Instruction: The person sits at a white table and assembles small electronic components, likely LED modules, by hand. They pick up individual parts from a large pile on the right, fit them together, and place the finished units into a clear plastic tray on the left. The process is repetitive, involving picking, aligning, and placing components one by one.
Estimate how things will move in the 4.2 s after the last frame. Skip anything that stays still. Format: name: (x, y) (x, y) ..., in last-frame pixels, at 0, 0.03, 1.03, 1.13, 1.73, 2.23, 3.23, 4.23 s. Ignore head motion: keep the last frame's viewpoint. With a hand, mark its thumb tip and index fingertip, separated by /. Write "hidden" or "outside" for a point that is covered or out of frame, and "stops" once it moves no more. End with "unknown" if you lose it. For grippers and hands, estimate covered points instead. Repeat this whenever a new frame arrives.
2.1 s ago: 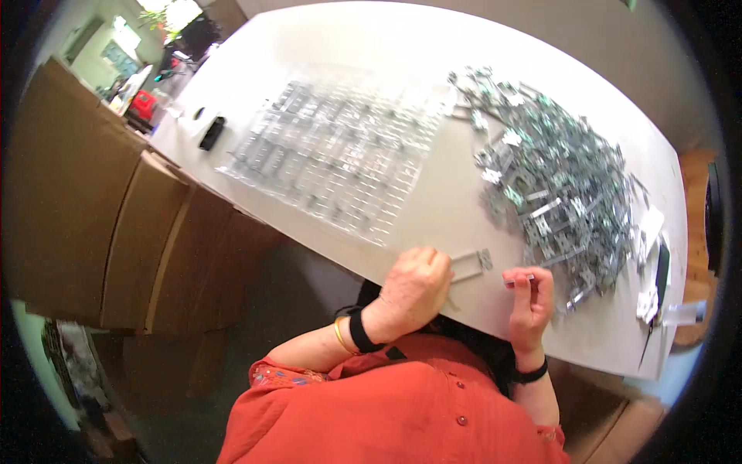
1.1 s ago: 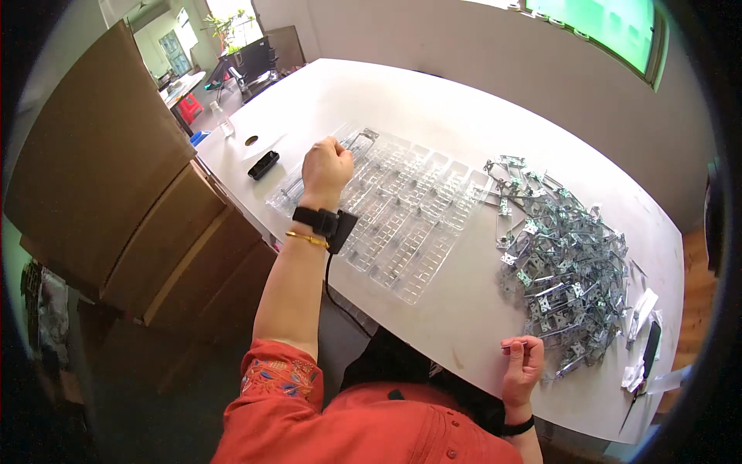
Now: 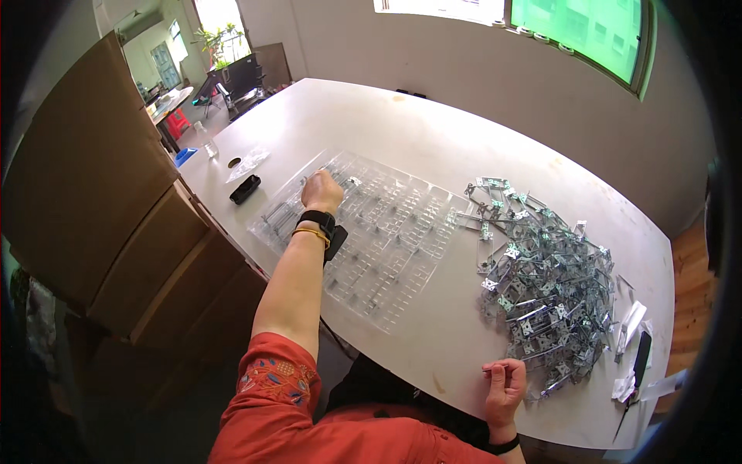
metal frame bracket: hidden hidden (514, 293) (514, 293) (509, 292) (511, 292) (477, 331) (463, 348)
small thin metal blade: (489, 370) (489, 370) (478, 372) (476, 373) (474, 374) (474, 374) (478, 372) (470, 370)
left hand: (328, 186)/(326, 184) (328, 186)/(326, 184) (489, 317)/(485, 307) (496, 317)/(493, 302) (500, 307)/(489, 287) (498, 301)/(493, 282) (459, 343)/(465, 319) (456, 345)/(456, 327)
right hand: (497, 365)/(496, 366) (497, 365)/(496, 366) (483, 370)/(484, 367) (481, 370)/(482, 368) (478, 371)/(481, 368) (478, 370)/(482, 368) (483, 370)/(487, 366) (478, 372)/(479, 369)

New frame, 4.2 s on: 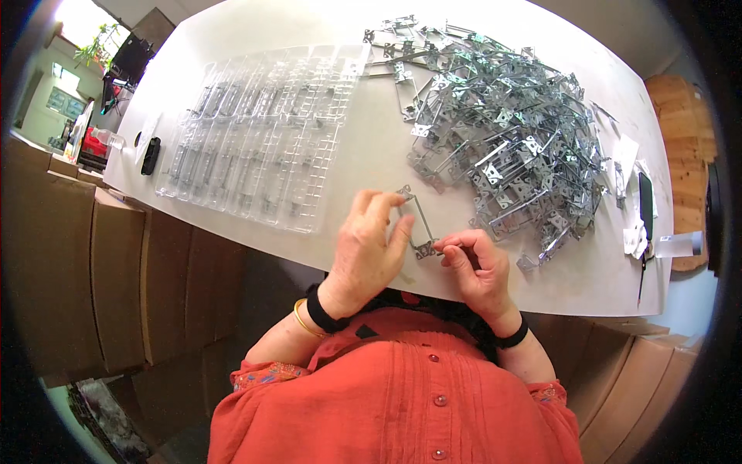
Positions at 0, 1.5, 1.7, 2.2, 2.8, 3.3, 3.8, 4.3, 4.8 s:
metal frame bracket: (415, 222) (421, 228) (416, 221) (417, 225) (419, 228) (412, 230) (418, 245) stops
small thin metal blade: (438, 246) hidden hidden hidden hidden (444, 233) (460, 234) (457, 233) (454, 232)
left hand: (407, 219)/(399, 197) (414, 253)/(412, 241) (410, 246)/(408, 226) (408, 252)/(406, 224) (409, 259)/(405, 227) (402, 252)/(398, 218) (399, 261)/(406, 232) stops
right hand: (449, 247)/(449, 243) (458, 241)/(454, 231) (456, 243)/(452, 233) (455, 247)/(451, 237) (448, 257)/(446, 247) (451, 249)/(450, 236) (460, 239)/(467, 233) (459, 237)/(462, 228) (456, 236)/(461, 228)

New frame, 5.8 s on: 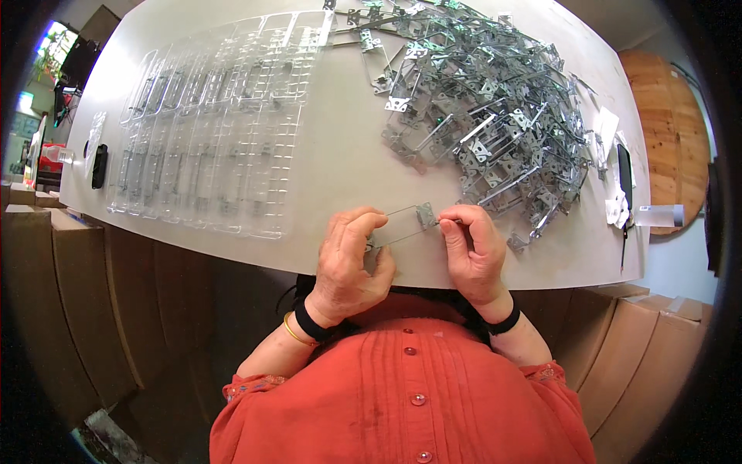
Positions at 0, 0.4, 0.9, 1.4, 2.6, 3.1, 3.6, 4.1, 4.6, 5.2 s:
small thin metal blade: (439, 223) (435, 223) (431, 225) (435, 221) (427, 233) (419, 243) (416, 244) (414, 245) (421, 237) (448, 218)
left hand: (379, 247)/(382, 218) (379, 247)/(382, 218) (380, 246)/(382, 218) (380, 246)/(382, 218) (379, 243)/(394, 230) (391, 246)/(392, 231) (383, 235)/(371, 198) (385, 228)/(386, 203) (399, 241)/(393, 204) (392, 245)/(395, 204)
right hand: (443, 222)/(448, 215) (439, 221)/(446, 215) (437, 221)/(446, 215) (435, 221)/(446, 215) (426, 237)/(435, 230) (419, 247)/(428, 241) (419, 251)/(426, 244) (416, 254)/(424, 247) (422, 242)/(426, 231) (443, 223)/(443, 209)

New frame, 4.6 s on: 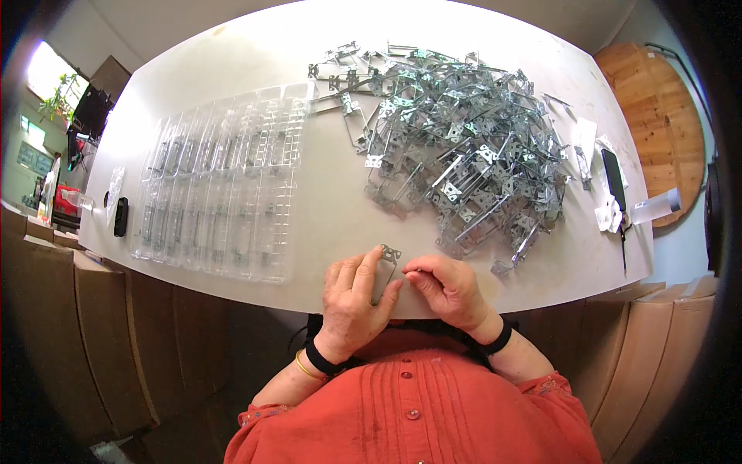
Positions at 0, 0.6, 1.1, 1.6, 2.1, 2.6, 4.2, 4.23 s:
metal frame bracket: (384, 275) (385, 271) (397, 284) (403, 286) (403, 288) (403, 286) (393, 280) (393, 280)
small thin metal blade: (407, 274) (430, 254) (429, 256) (425, 258) (418, 262) stops
left hand: (389, 280)/(379, 248) (384, 284)/(380, 247) (396, 296)/(395, 266) (401, 297)/(403, 267) (403, 297)/(405, 267) (403, 297)/(405, 268) (395, 291)/(392, 260) (395, 291)/(392, 260)
right hand: (409, 278)/(411, 268) (426, 260)/(425, 247) (427, 260)/(429, 250) (422, 263)/(422, 253) (419, 265)/(424, 257) stops

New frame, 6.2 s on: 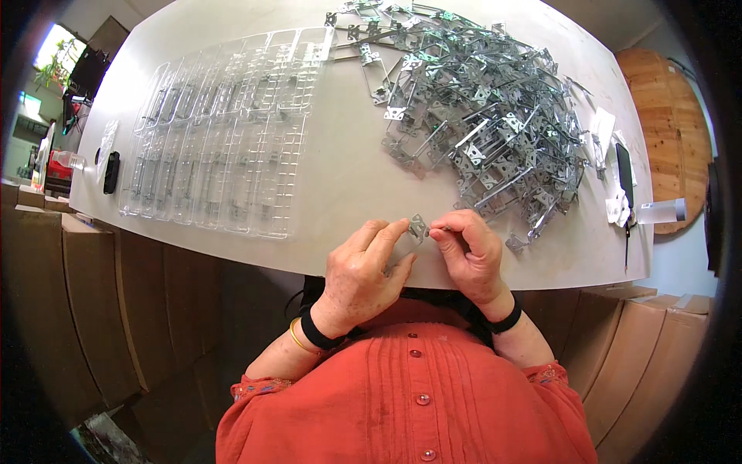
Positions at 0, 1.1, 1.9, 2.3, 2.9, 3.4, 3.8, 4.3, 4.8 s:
metal frame bracket: (405, 245) (404, 245) (413, 236) (410, 221) (372, 239) (388, 227) (388, 209) (397, 210) (354, 189)
small thin metal blade: (430, 229) (430, 228) (440, 228) (448, 223) (446, 224) (443, 225) (445, 224) stops
left hand: (406, 256)/(407, 221) (406, 256)/(407, 221) (406, 252)/(413, 215) (415, 237)/(410, 196) (382, 252)/(369, 218) (353, 245)/(361, 206) (353, 237)/(358, 211) (381, 237)/(383, 222) (325, 225)/(321, 219)
right hand: (432, 232)/(438, 225) (432, 232)/(438, 225) (442, 229)/(442, 219) (449, 225)/(450, 217) (447, 225)/(448, 216) (448, 223)/(448, 217) (449, 222)/(449, 217) (456, 218)/(453, 217) (457, 216)/(455, 214)

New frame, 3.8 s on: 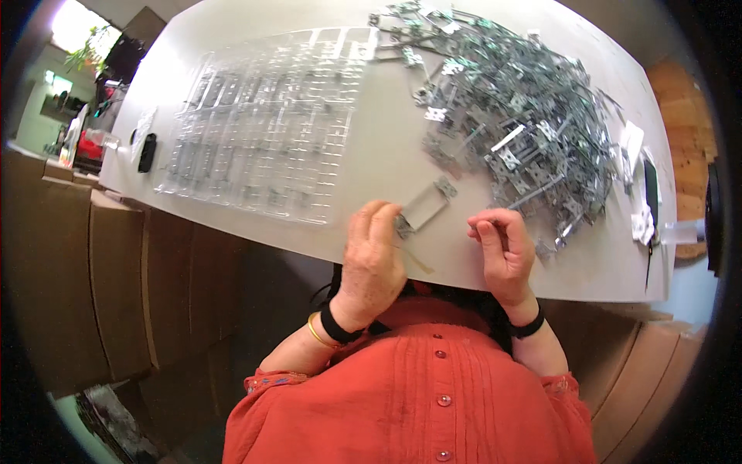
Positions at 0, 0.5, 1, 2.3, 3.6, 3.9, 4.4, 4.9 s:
metal frame bracket: (424, 206) (432, 208) (396, 181) (220, 162) (203, 158) stops
left hand: (389, 231)/(396, 205) (415, 233)/(418, 219) (365, 213)/(362, 206) (214, 182)/(208, 175) (195, 194)/(175, 183) (210, 206)/(182, 198) (212, 215)/(207, 191) (220, 209)/(219, 184)
right hand: (482, 224)/(482, 219) (488, 220)/(485, 219) (490, 220)/(488, 217) (507, 223)/(505, 222) (497, 217)/(495, 219) (490, 216)/(489, 219) stops

